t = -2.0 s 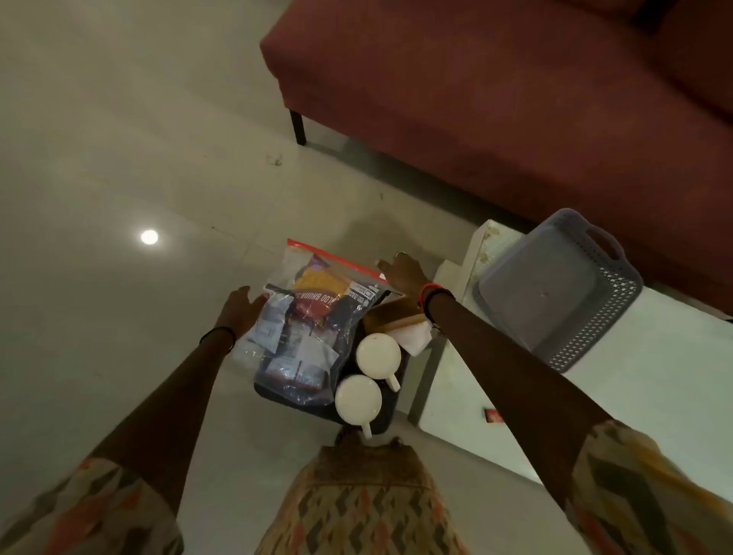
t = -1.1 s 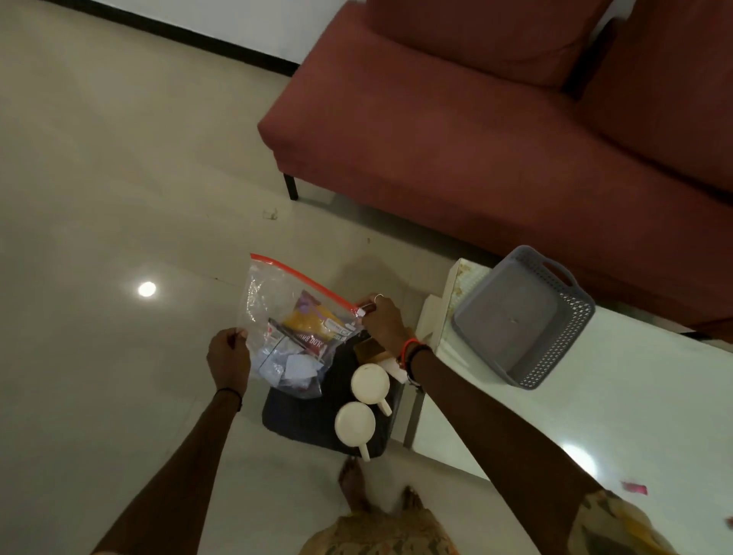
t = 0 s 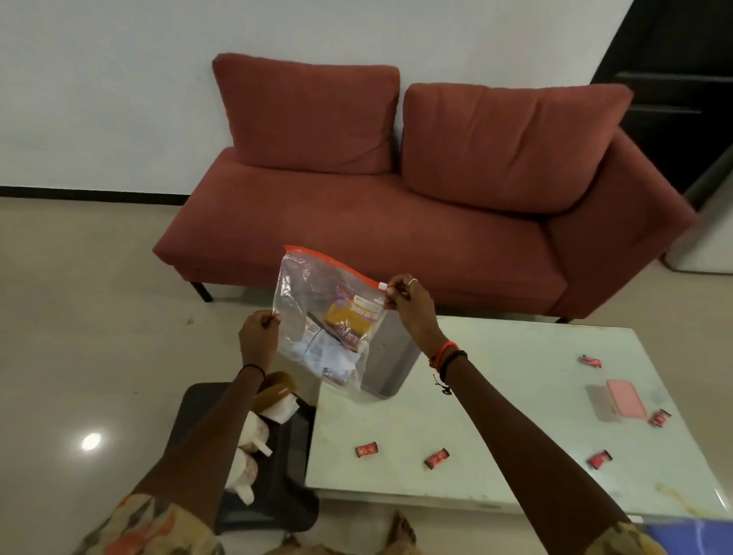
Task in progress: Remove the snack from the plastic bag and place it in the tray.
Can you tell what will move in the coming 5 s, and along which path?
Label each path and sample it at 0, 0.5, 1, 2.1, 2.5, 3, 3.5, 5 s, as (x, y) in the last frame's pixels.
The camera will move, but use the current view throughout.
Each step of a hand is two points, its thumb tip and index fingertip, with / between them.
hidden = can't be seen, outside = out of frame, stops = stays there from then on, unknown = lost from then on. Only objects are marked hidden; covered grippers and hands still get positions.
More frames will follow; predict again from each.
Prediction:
clear zip bag with red seal: (328, 317) (444, 352) (452, 371) (485, 351) (475, 343) (456, 364) (411, 387) (345, 299)
yellow and maroon snack packet: (347, 320) (453, 364) (461, 379) (499, 355) (489, 350) (467, 391) (430, 401) (376, 268)
silver snack packet with red trim: (324, 349) hidden hidden hidden hidden hidden (415, 381) (345, 299)
small white snack packet with black trim: (307, 341) hidden hidden hidden hidden hidden hidden (343, 309)
left hand: (277, 319)/(278, 322) (440, 302)/(442, 296) (485, 319)/(476, 317) (440, 376)/(427, 376) (449, 333)/(448, 333) (446, 328)/(439, 336) (403, 346)/(397, 347) (339, 262)/(341, 265)
right hand: (395, 292)/(390, 290) (471, 308)/(453, 306) (504, 319)/(484, 311) (532, 294)/(521, 290) (516, 291)/(510, 292) (516, 309)/(501, 306) (443, 405)/(432, 403) (389, 277)/(389, 261)

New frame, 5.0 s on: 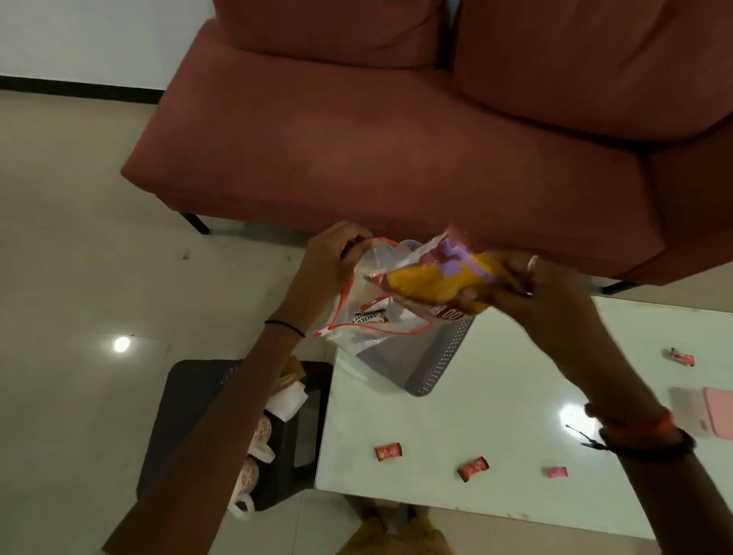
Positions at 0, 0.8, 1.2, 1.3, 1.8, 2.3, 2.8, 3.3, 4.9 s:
clear zip bag with red seal: (372, 300) (389, 305) (387, 307) (386, 308) (397, 319) (433, 342) (388, 334) (356, 303) (366, 302)
yellow and maroon snack packet: (441, 280) (465, 279) stops
silver snack packet with red trim: (373, 303) (404, 309) (397, 308) (397, 309) (400, 319) (402, 339) (382, 343) (452, 187) (427, 258)
small white snack packet with black trim: (369, 317) (386, 327) (380, 329) (380, 329) (383, 339) (407, 357) (378, 341) (351, 325) (355, 324)
left hand: (366, 240)/(368, 244) (370, 266)/(366, 264) (367, 270)/(363, 267) (368, 271)/(363, 267) (384, 279)/(381, 281) (420, 302)/(417, 299) (391, 286)/(387, 286) (344, 260)/(350, 266) (352, 265)/(350, 268)
right hand: (462, 294)/(463, 260) (486, 283)/(485, 285) (484, 279)/(480, 274) (484, 277)/(481, 269) (419, 294)/(412, 293) (405, 337)/(406, 333) (405, 329)/(382, 313) (475, 202)/(469, 197) (398, 253)/(391, 253)

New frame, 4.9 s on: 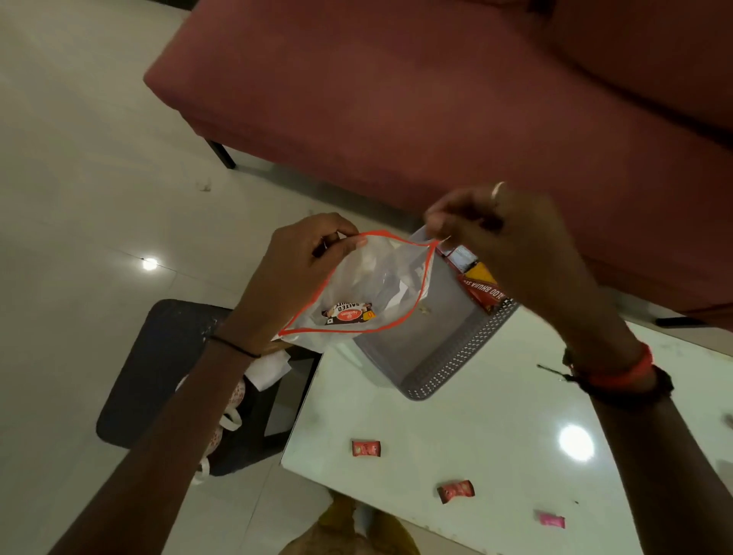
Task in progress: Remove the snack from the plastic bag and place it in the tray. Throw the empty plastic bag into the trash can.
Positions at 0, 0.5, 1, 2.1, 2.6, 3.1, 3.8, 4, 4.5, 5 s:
clear zip bag with red seal: (366, 288) (447, 388) (432, 414) (343, 329) (346, 319) (346, 324) (391, 394) (417, 436) outside outside
small white snack packet with black trim: (348, 312) (376, 359) (397, 396) (487, 295) (478, 294) stops
left hand: (358, 236)/(356, 239) (445, 330)/(443, 319) (428, 356)/(422, 339) (314, 251)/(318, 253) (318, 249)/(318, 250) (316, 253)/(319, 252) (370, 353)/(373, 353) (359, 409)/(368, 412) outside/(420, 476) outside

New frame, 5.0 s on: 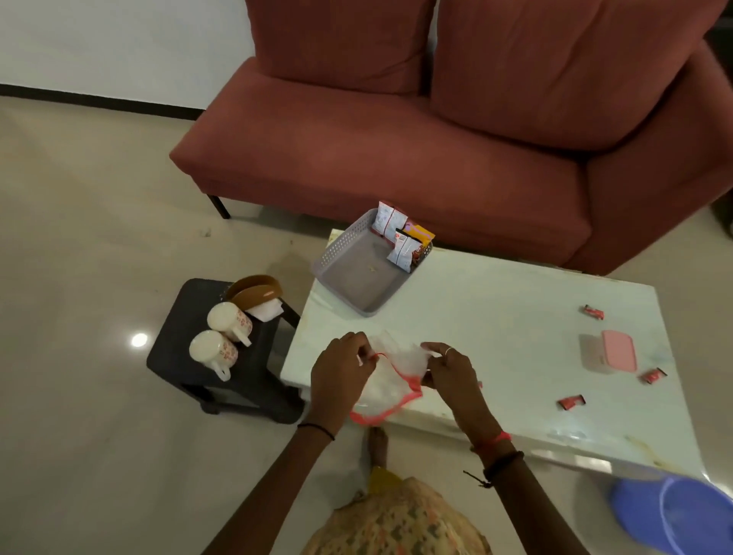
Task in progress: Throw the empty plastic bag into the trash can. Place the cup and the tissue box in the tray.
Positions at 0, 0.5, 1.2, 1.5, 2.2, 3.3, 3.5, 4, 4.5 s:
clear zip bag with red seal: (389, 378) (481, 387) outside outside (729, 516) (732, 535) (732, 535) hidden hidden
left hand: (382, 356)/(372, 358) (512, 452)/(515, 446) outside outside outside (560, 371)/(564, 362) (462, 355)/(467, 346) (293, 346)/(297, 336) (244, 331)/(236, 324)
right hand: (433, 363)/(423, 351) (509, 414)/(498, 414) outside outside outside (622, 404)/(616, 386) (535, 380)/(532, 362) (368, 340)/(366, 325) (298, 315)/(298, 304)

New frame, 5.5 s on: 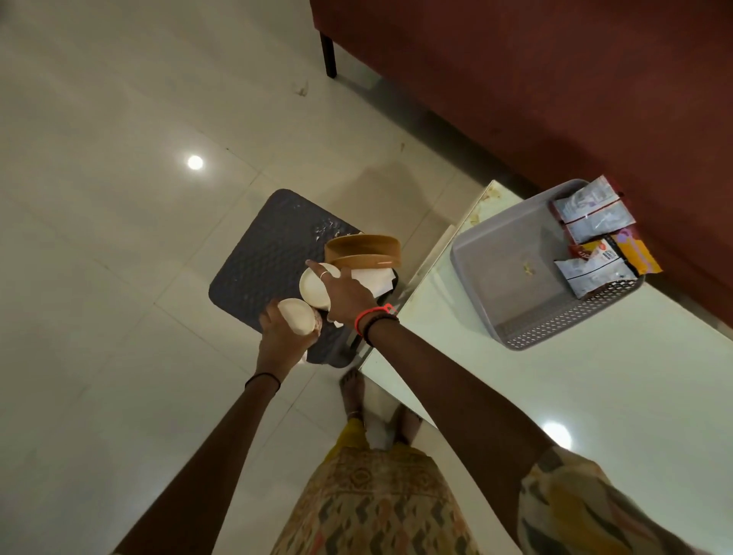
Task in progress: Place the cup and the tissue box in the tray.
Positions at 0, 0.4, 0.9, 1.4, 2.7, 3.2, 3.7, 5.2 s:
white floral mug: (298, 319) (295, 319) (319, 311) (499, 242) (543, 227) stops
white floral mug: (321, 286) (321, 289) (391, 303) (542, 288) (552, 274) (566, 274) stops
brown wooden tissue holder: (363, 252) (363, 252) (363, 252) (363, 252) (363, 252) (363, 252) (375, 251) (512, 289)
left hand: (324, 334)/(278, 300) (320, 333)/(277, 301) (344, 334)/(307, 283) (516, 274)/(506, 214) (545, 250)/(548, 202) (507, 193)/(498, 161) (375, 275)/(367, 226) (501, 276)/(520, 264)
right hand: (330, 312)/(311, 260) (320, 311)/(315, 264) (388, 319)/(420, 275) (535, 304)/(578, 278) (548, 283)/(587, 264) (552, 277)/(603, 259) (421, 265)/(422, 222) (530, 308)/(535, 295)

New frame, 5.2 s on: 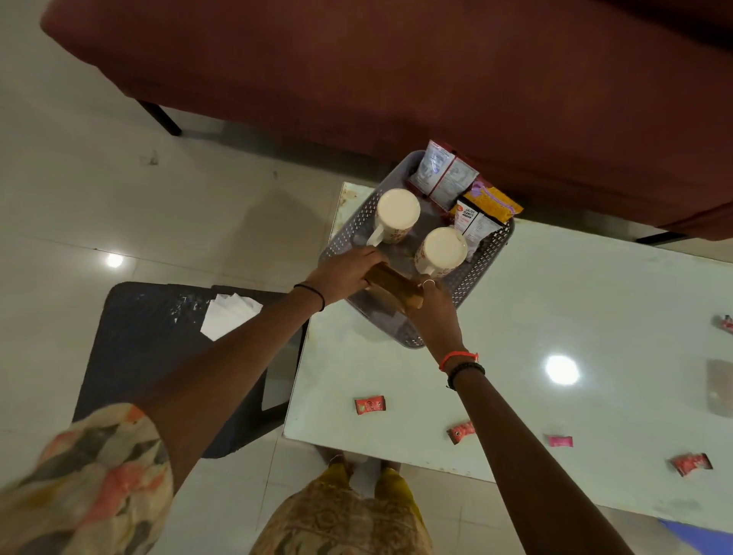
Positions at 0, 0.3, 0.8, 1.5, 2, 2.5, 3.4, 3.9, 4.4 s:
brown wooden tissue holder: (394, 287) (393, 293) (389, 285) (378, 290) stops
white paper tissues: (229, 315) (229, 315) (229, 315) (224, 324) (243, 308) (344, 270) (398, 289) stops
left hand: (371, 282)/(385, 262) (374, 285)/(386, 267) (372, 271)/(367, 238) (227, 331)/(198, 333) (242, 313)/(241, 311) (329, 272)/(321, 262) (360, 264)/(367, 261) (354, 289)/(336, 294) (376, 299)/(350, 288)
right hand: (411, 302)/(413, 286) (418, 305)/(415, 294) (405, 301)/(419, 285) (243, 329)/(275, 316) (269, 318)/(278, 309) (375, 282)/(380, 279) (419, 308)/(417, 298) (499, 207)/(491, 203) (478, 160)/(484, 188)

